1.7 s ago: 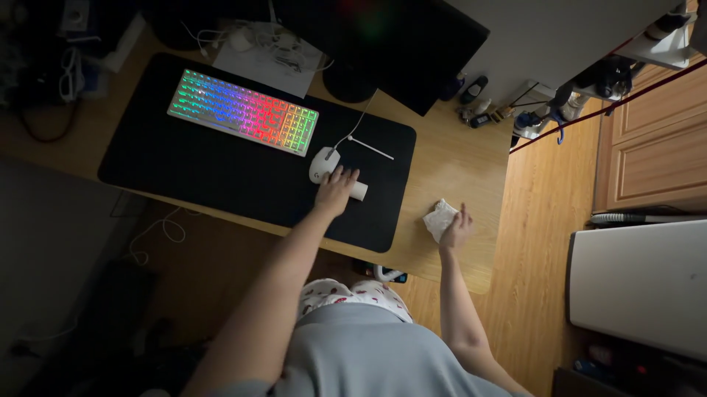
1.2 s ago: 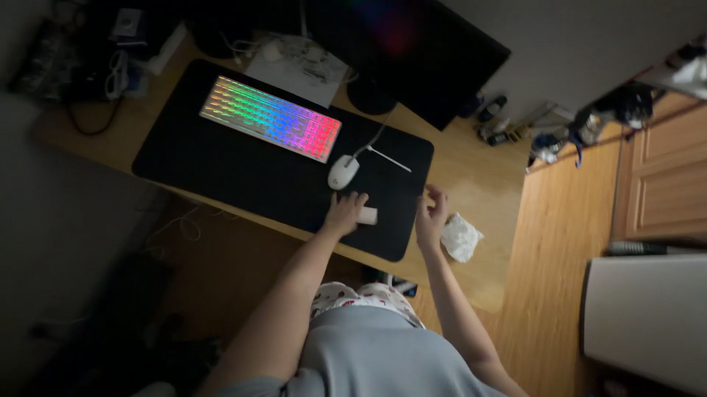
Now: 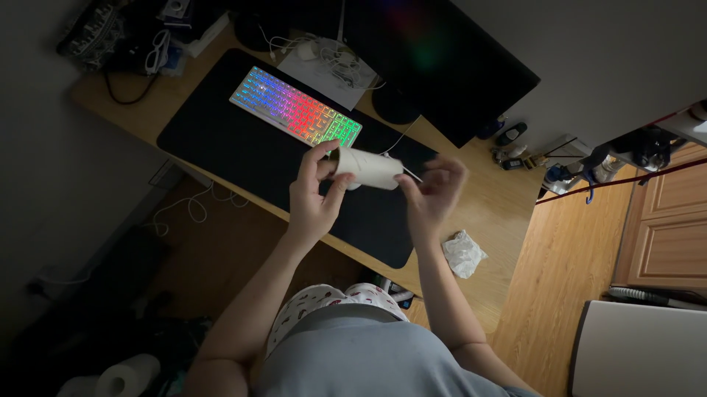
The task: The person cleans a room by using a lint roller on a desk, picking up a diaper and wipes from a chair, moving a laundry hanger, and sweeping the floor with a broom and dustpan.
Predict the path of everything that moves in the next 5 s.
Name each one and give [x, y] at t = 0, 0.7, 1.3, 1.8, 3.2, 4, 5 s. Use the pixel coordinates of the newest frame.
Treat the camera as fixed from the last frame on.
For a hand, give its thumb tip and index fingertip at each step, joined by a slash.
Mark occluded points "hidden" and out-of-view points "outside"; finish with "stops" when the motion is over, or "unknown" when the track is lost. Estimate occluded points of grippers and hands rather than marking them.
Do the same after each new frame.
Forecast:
white lint roller roll: [369, 169] [372, 158] [370, 161] [368, 172] [363, 184] [363, 180] [373, 195]
left hand: [351, 174]/[336, 143] [366, 184]/[352, 182] [366, 188]/[361, 183] [364, 192]/[354, 184] [350, 182]/[353, 179] [355, 181]/[343, 174] [387, 229]/[389, 200]
right hand: [400, 176]/[433, 165] [383, 176]/[384, 173] [382, 174]/[383, 178] [381, 182]/[377, 187] [447, 206]/[445, 205] [470, 202]/[470, 195] [420, 200]/[415, 197]

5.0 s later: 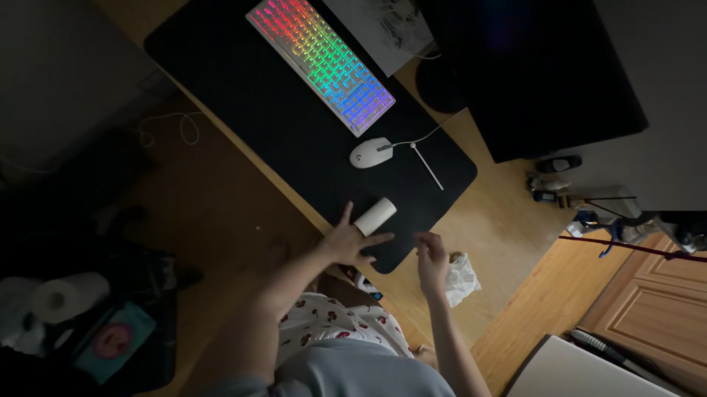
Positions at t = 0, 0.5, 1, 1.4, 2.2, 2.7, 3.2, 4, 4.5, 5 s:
white lint roller roll: [374, 216] [370, 222] [283, 110] [289, 113] [300, 160] [344, 150] [319, 180] [243, 136] [220, 132] [240, 178]
left hand: [375, 258]/[390, 230] [370, 241]/[386, 231] [304, 169]/[282, 139] [295, 132]/[272, 101] [292, 143]/[264, 120] [349, 166]/[312, 129] [329, 209]/[318, 200] [262, 159]/[244, 137] [238, 154]/[222, 140] [251, 211]/[240, 178]
right hand: [420, 242]/[417, 236] [396, 224]/[407, 206] [391, 235]/[395, 216] [368, 218]/[380, 192] [376, 217]/[380, 192] [352, 202]/[368, 175] [341, 195]/[357, 168] [352, 209]/[363, 184] [361, 222]/[369, 197] [275, 171]/[258, 154]

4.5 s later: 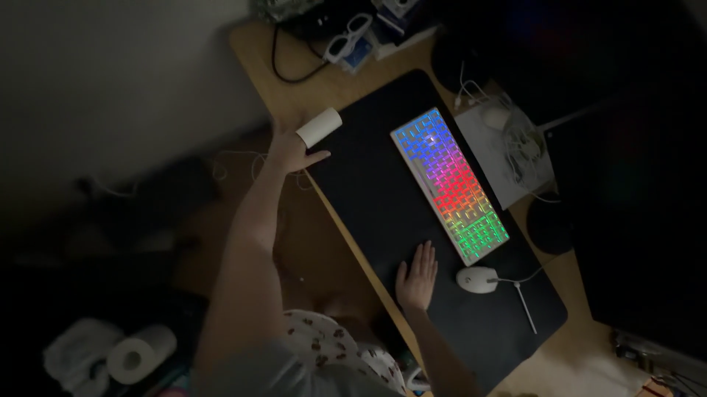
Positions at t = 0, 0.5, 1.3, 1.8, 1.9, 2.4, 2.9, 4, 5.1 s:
white lint roller roll: [319, 127] [328, 178] [281, 148] [276, 143] [274, 135] [351, 155] [366, 140] [355, 109] [365, 255]
thick black cable: [289, 81] [289, 81] [297, 131] [283, 111] [282, 117] [269, 71] [269, 71] [269, 71] hidden
left hand: [327, 154]/[313, 133] [324, 211]/[326, 178] [279, 160]/[288, 166] [275, 160]/[272, 143] [275, 146]/[270, 139] [349, 181]/[344, 158] [363, 163]/[361, 134] [355, 125]/[344, 114] [356, 283]/[351, 260]
right hand: [405, 262]/[422, 244] [365, 188]/[360, 168] [331, 144]/[332, 137] [323, 138]/[322, 127] [318, 139]/[318, 128] [342, 236]/[356, 227] [332, 233]/[354, 230] [322, 225]/[345, 220] [371, 361]/[390, 365]

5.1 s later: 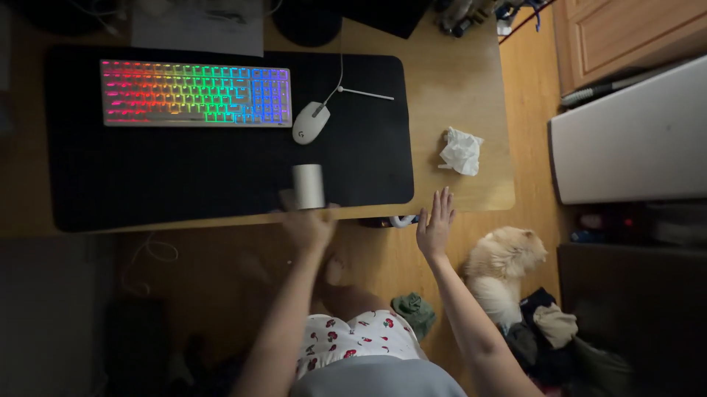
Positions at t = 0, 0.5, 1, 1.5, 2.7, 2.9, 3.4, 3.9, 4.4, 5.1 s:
white lint roller roll: [308, 186] [378, 179] [390, 198] [396, 201] [334, 166] [355, 147] [381, 160] [384, 154] [360, 129] [378, 114]
white wired mouse: [310, 122] [310, 122] [310, 122] [345, 153] [395, 139] [423, 135] [438, 138] stops
thin white plastic rod: [367, 94] [367, 94] [377, 121] [369, 128] [406, 130] [435, 126] [451, 124] [456, 118] stops
left hand: [332, 208]/[310, 202] [396, 199]/[372, 175] [411, 223]/[388, 202] [407, 235]/[395, 210] [347, 180]/[334, 168] [370, 166]/[351, 147] [393, 190]/[376, 165] [391, 184]/[374, 162] [366, 157]/[351, 146] [388, 146]/[369, 125]
right hand: [423, 211]/[437, 192] [402, 142]/[406, 119] [387, 125]/[389, 121] [334, 147]/[369, 137] [383, 158]/[402, 149] [411, 149]/[423, 143] [425, 154]/[435, 150] stops

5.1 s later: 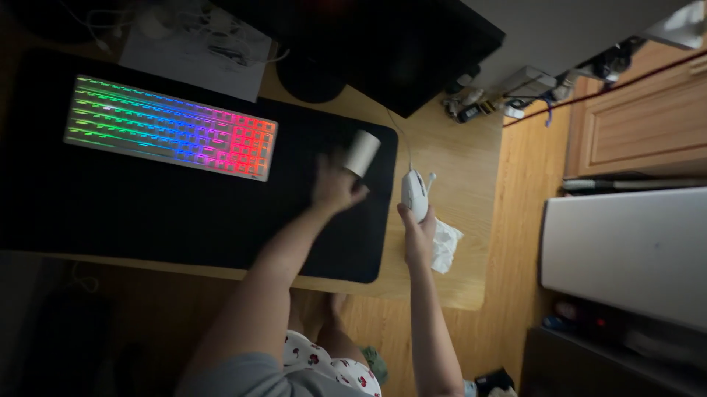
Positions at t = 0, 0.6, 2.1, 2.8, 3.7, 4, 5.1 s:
white lint roller roll: [361, 153] [304, 99] [318, 89] [306, 122] [139, 139] [168, 215] [332, 218]
crumpled white wipe: [444, 245] [444, 245] [444, 245] [444, 245] [444, 245] [444, 245] [414, 211]
white wired mouse: [414, 195] [417, 202] [378, 172] [361, 179] [222, 143] stops
thin white plastic rod: [430, 184] [432, 191] [394, 160] [377, 171] [291, 112] [272, 100] [216, 65]
left hand: [366, 187]/[351, 162] [321, 113]/[319, 123] [324, 114]/[312, 97] [299, 130]/[303, 128] [92, 165]/[132, 132] [143, 229]/[171, 208] [328, 239]/[326, 214]
right hand: [400, 207]/[413, 198] [407, 215]/[419, 208] [374, 190]/[388, 179] [353, 193]/[368, 188] [293, 136]/[299, 124] [279, 110]/[289, 86] [401, 212]/[407, 202]

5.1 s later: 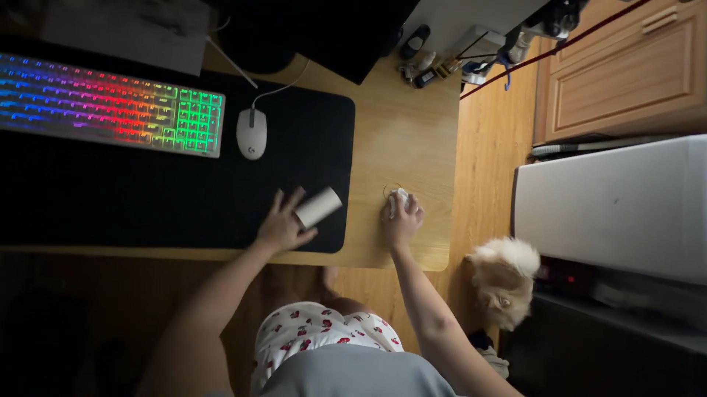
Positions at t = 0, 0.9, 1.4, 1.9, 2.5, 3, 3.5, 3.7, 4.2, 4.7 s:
white lint roller roll: [318, 207] [267, 192] [204, 235] [193, 207] [207, 210] [136, 198] outside outside [125, 338] [231, 369]
crumpled white wipe: [399, 201] [340, 245] [283, 357] stops
left hand: [313, 228]/[312, 203] [272, 206]/[287, 204] [231, 250]/[211, 237] [225, 226]/[206, 217] [242, 232]/[219, 225] [166, 216]/[144, 210] [24, 226]/[19, 223] [2, 244]/[14, 233] [120, 365]/[132, 333] [203, 395]/outside
right hand: [388, 203]/[396, 194] [356, 192]/[384, 160] [285, 248]/[278, 235] [279, 227]/[281, 195] [281, 230]/[279, 197] [306, 220]/[315, 186] [332, 210]/[339, 175] [331, 213]/[337, 179] [262, 261]/[262, 245] [278, 361]/[276, 347]

